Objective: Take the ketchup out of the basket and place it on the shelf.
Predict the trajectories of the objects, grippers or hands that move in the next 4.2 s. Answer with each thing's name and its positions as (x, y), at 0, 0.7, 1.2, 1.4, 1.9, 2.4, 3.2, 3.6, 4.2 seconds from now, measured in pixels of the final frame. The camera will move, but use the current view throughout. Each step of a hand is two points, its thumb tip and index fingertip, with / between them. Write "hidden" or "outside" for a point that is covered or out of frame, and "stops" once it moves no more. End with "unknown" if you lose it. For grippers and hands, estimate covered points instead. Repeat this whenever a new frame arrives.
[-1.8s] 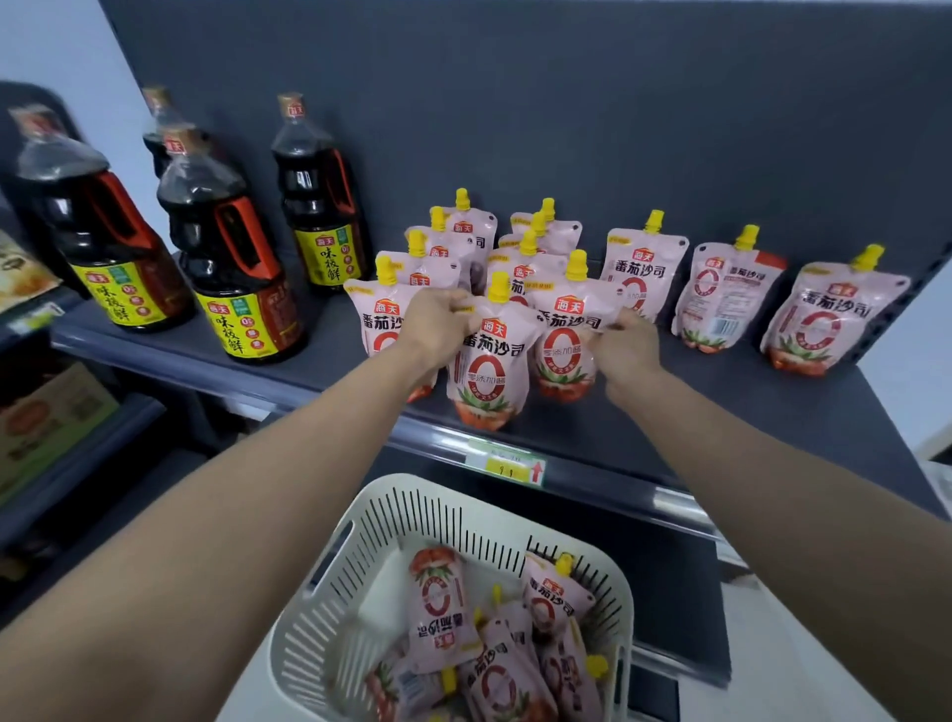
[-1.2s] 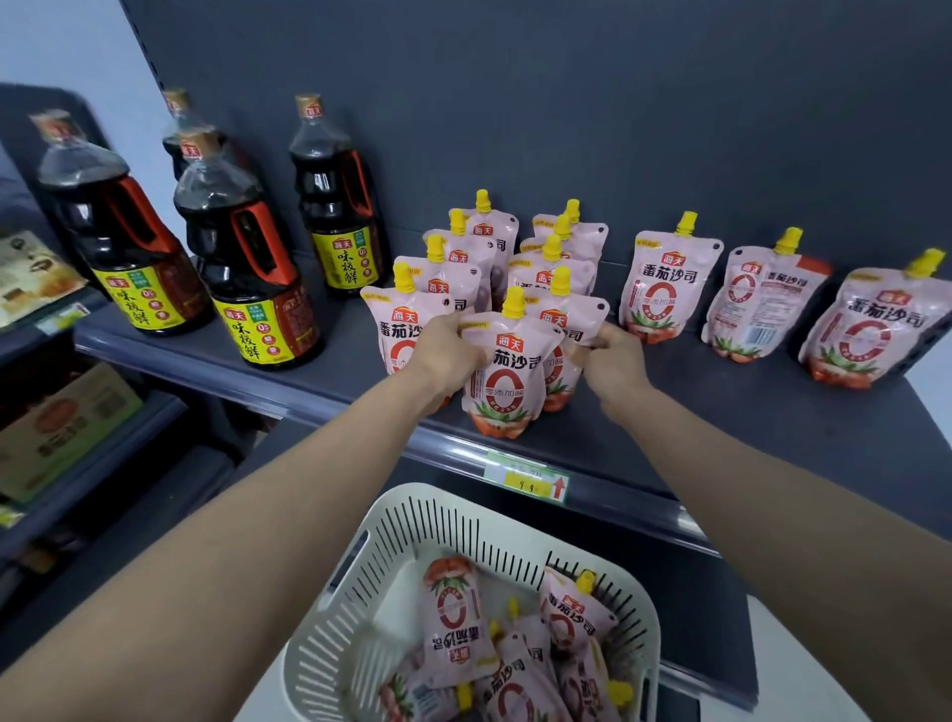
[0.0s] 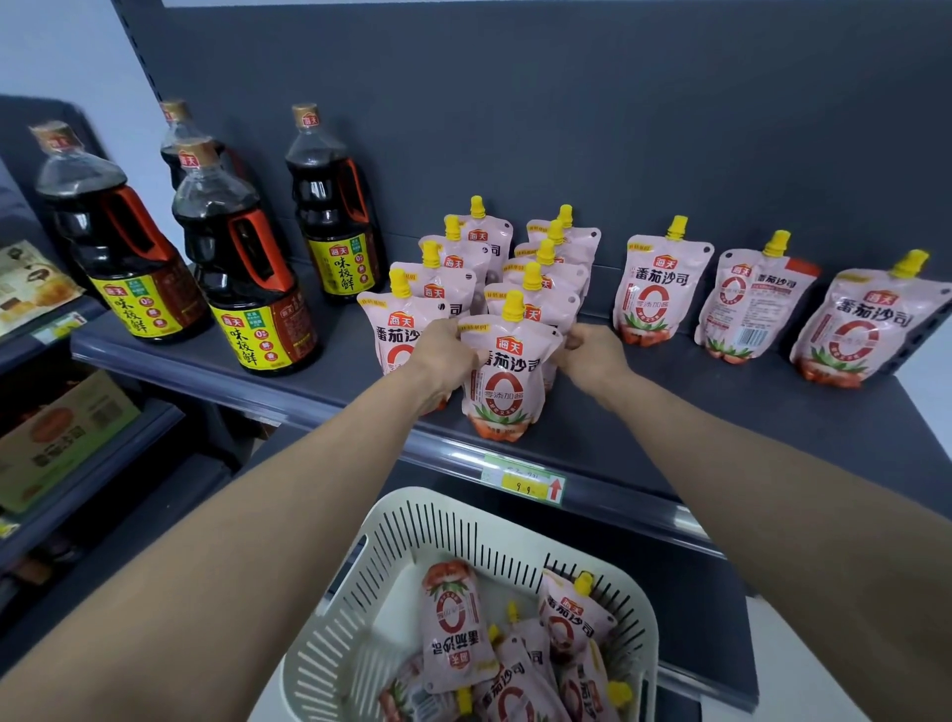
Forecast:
pink ketchup pouch: (452, 624) (452, 624) (452, 624) (452, 624) (459, 632) (454, 641) (510, 581) (615, 453) (644, 377)
pink ketchup pouch: (570, 612) (570, 612) (570, 612) (570, 612) (562, 609) (559, 615) (611, 520) (721, 390) (691, 313)
left hand: (481, 358)/(485, 337) (464, 361)/(450, 339) (467, 567)/(467, 544) (442, 614)/(449, 600) (427, 651)/(472, 602) (452, 633)/(484, 622) (514, 547)/(537, 534) (610, 405)/(616, 400) (636, 339)/(637, 327)
right hand: (546, 352)/(542, 338) (590, 355)/(585, 365) (524, 554)/(533, 555) (552, 607)/(559, 626) (576, 633)/(576, 622) (587, 623)/(585, 631) (646, 486)/(659, 517) (769, 342)/(777, 379) (749, 282)/(725, 287)

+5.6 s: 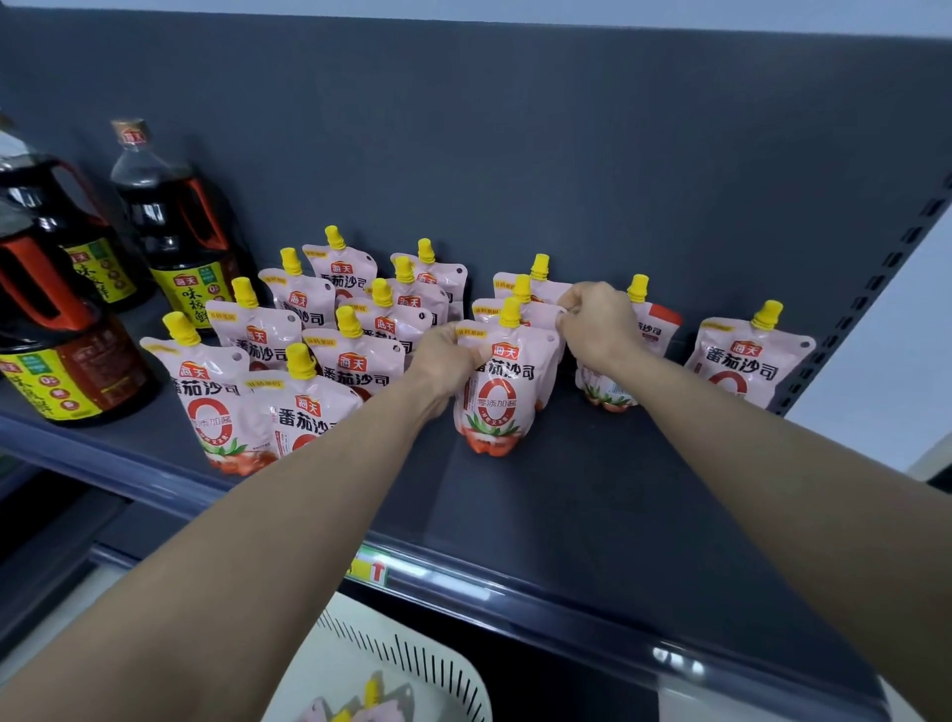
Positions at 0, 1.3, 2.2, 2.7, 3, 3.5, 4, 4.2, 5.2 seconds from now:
pink ketchup pouch: (541, 319) (504, 315) stops
pink ketchup pouch: outside outside outside outside outside outside outside (288, 712) (383, 512)
pink ketchup pouch: outside outside outside outside outside outside outside (392, 669) (475, 442)
left hand: (489, 353)/(490, 338) (411, 346)/(442, 297) outside outside outside outside outside (235, 698)/(245, 685) (340, 477)/(376, 448)
right hand: (575, 316)/(569, 316) (538, 326)/(523, 287) outside outside outside/(409, 721) outside (392, 685)/outside (421, 606)/(412, 655) (498, 395)/(489, 404)

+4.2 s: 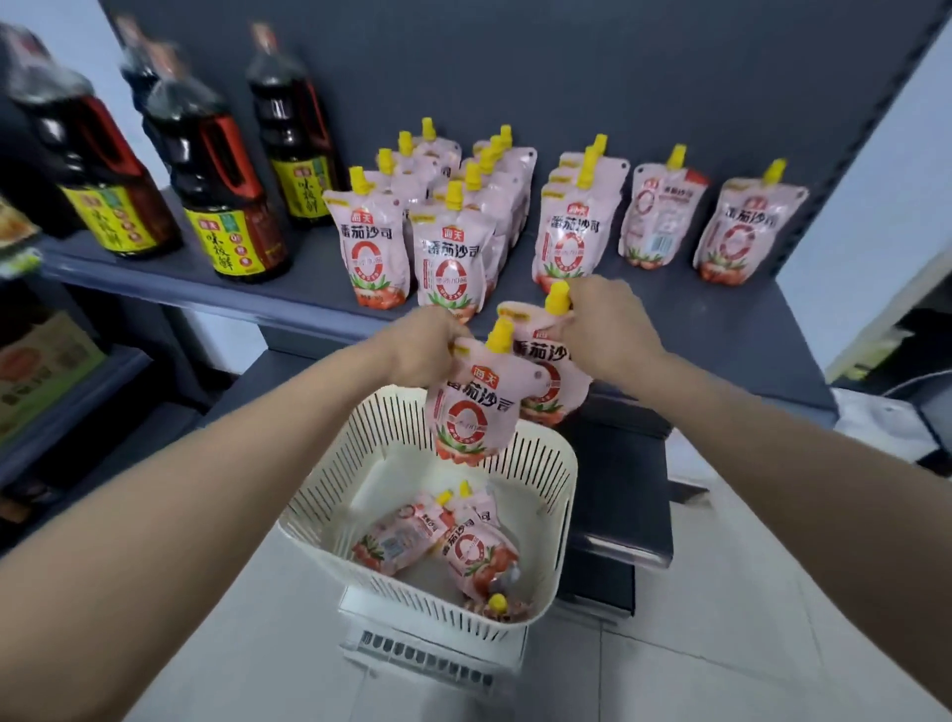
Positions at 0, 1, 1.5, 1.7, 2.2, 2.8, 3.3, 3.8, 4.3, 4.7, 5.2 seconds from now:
pink ketchup pouch: (478, 402) (522, 292) (551, 280) (556, 282) (553, 285) (543, 283) stops
pink ketchup pouch: (546, 365) (570, 259) (593, 240) (596, 229) stops
pink ketchup pouch: (402, 537) (402, 537) (402, 537) (402, 537) (402, 537) (402, 537) (402, 537) (407, 539) (408, 511) (384, 478) (410, 447)
pink ketchup pouch: (476, 555) (476, 555) (476, 555) (476, 555) (476, 555) (476, 555) (476, 555) (475, 553) (470, 545) (462, 502) (461, 425)
left hand: (460, 375)/(461, 373) (502, 258)/(517, 247) (523, 250)/(542, 242) (534, 251)/(546, 242) (531, 251)/(537, 229) (504, 282)/(516, 269) (407, 476)/(421, 459) (410, 539)/(412, 521) (417, 559)/(419, 505) (396, 484)/(390, 477) (387, 426)/(394, 438)
right hand: (567, 319)/(573, 331) (585, 225)/(584, 226) (609, 212)/(590, 207) (625, 211)/(606, 213) (639, 195)/(616, 188) (571, 265)/(558, 252) (475, 459)/(472, 457) (482, 526)/(482, 515) (473, 521)/(478, 515) (471, 493)/(465, 487) (470, 407)/(462, 407)

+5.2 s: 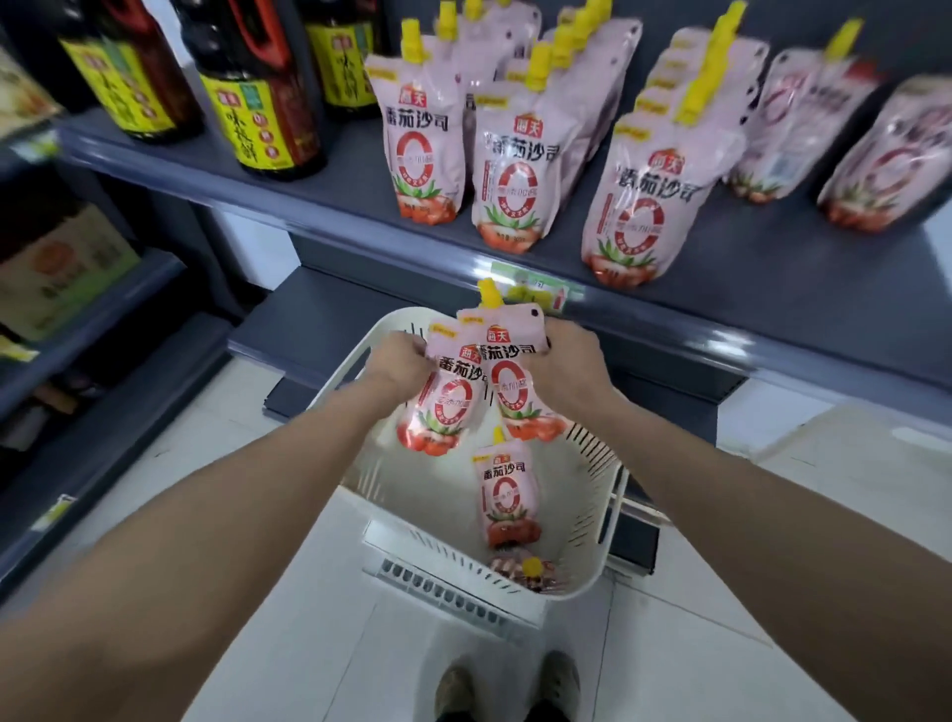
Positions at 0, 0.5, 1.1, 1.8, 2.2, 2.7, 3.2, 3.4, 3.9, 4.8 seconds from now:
pink ketchup pouch: (449, 390) (541, 284) (849, 208) (795, 203) (778, 207) (785, 194) (788, 181) (785, 182) (784, 168) (784, 168)
pink ketchup pouch: (513, 372) (685, 210) outside (855, 114) (831, 149) (802, 121) (825, 103) (806, 95) stops
left hand: (425, 363)/(432, 378) (524, 236)/(512, 247) (819, 151)/(873, 139) (764, 174)/(786, 159) (760, 167)/(764, 161) (755, 154)/(779, 148) (768, 141)/(784, 138) (771, 140)/(773, 146) (791, 187)/(772, 172) (545, 533)/(541, 515)
right hand: (525, 351)/(515, 350) (721, 176)/(700, 168) outside (861, 132)/(881, 118) (824, 177)/(814, 149) (819, 153)/(796, 143) (863, 135)/(835, 129) (893, 116)/(865, 116) outside/(925, 82) (546, 437)/(562, 441)

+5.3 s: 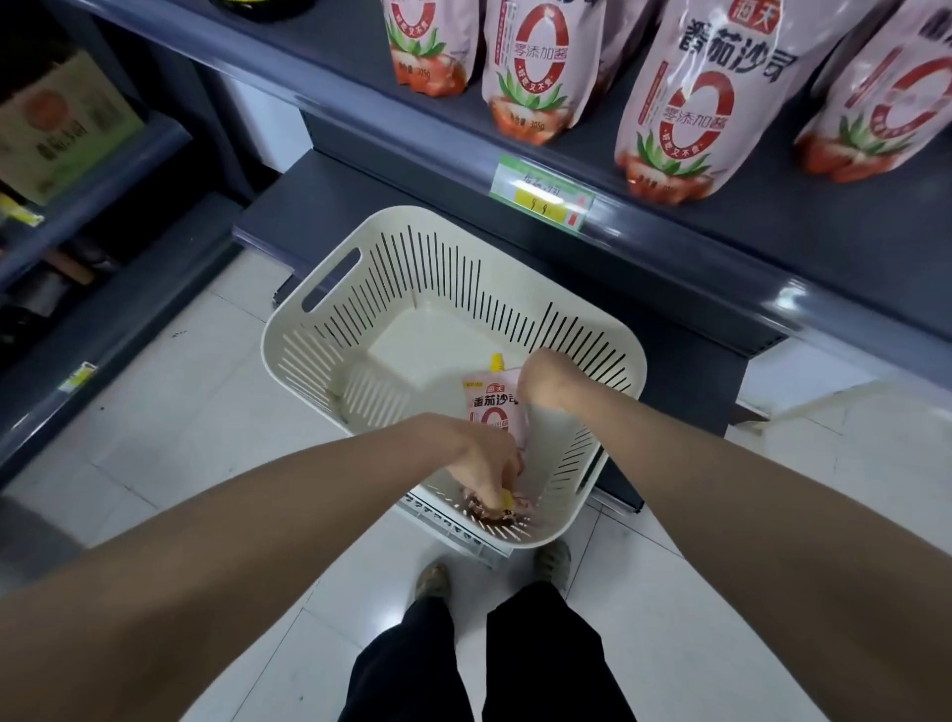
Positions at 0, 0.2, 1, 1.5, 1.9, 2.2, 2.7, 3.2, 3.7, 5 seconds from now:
pink ketchup pouch: (498, 509) (500, 484) (486, 461) (480, 411) (675, 385) (895, 288) (903, 182) (915, 186) outside (929, 152)
pink ketchup pouch: (495, 409) (498, 402) (481, 385) (526, 326) (794, 199) outside (948, 106) outside outside outside
left hand: (508, 507)/(495, 497) (492, 456)/(488, 460) (467, 435)/(475, 432) (464, 361)/(483, 360) (677, 282)/(684, 301) (928, 142)/(923, 155) (923, 55)/(905, 49) (939, 58)/(912, 54) outside (951, 16)/outside
right hand: (533, 392)/(537, 398) (517, 391)/(528, 401) (490, 389)/(503, 375) (553, 326)/(548, 344) (862, 222)/(849, 202) outside outside outside outside outside

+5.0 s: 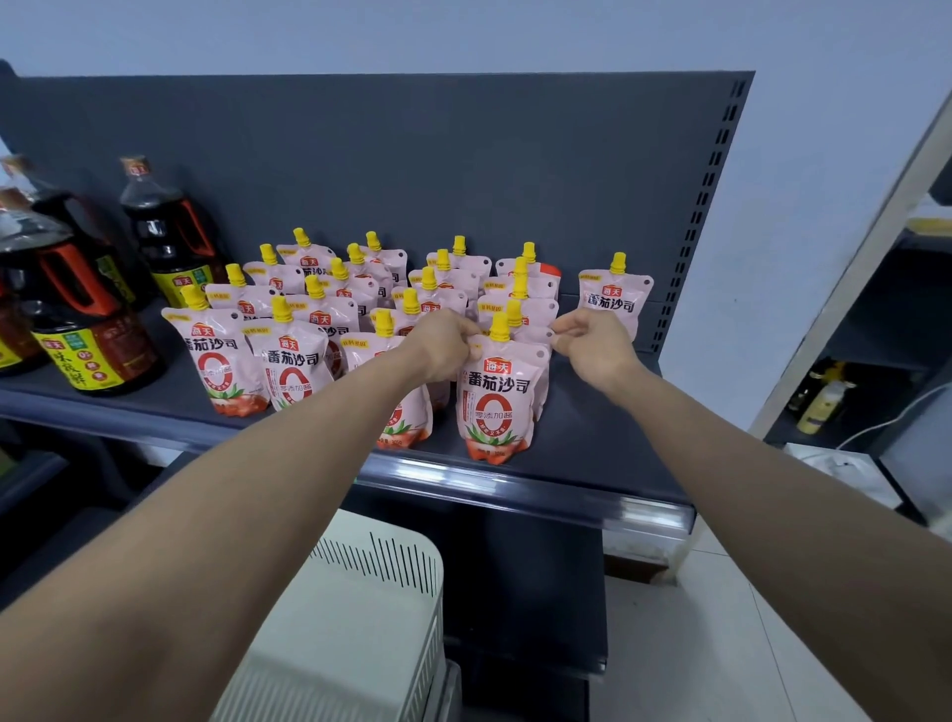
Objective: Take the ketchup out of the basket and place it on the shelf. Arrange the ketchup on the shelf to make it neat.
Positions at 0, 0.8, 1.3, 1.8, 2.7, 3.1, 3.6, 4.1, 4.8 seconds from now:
pink ketchup pouch: (611, 301) (611, 301) (611, 301) (608, 315) (615, 291) (592, 234) (450, 190) (320, 194) (251, 192)
left hand: (467, 348)/(475, 331) (466, 340)/(488, 326) (536, 261)/(554, 265) (539, 259)/(552, 265) (522, 265)/(538, 270) (484, 256)/(506, 260) (337, 243)/(364, 248) (191, 261)/(223, 266) (132, 272)/(164, 274)
right hand: (559, 338)/(553, 326) (561, 332)/(556, 322) (627, 278)/(624, 267) (634, 282)/(641, 269) (639, 245)/(631, 254) (627, 169)/(614, 189) (467, 103)/(465, 124) (324, 105)/(329, 126) (257, 120)/(252, 138)

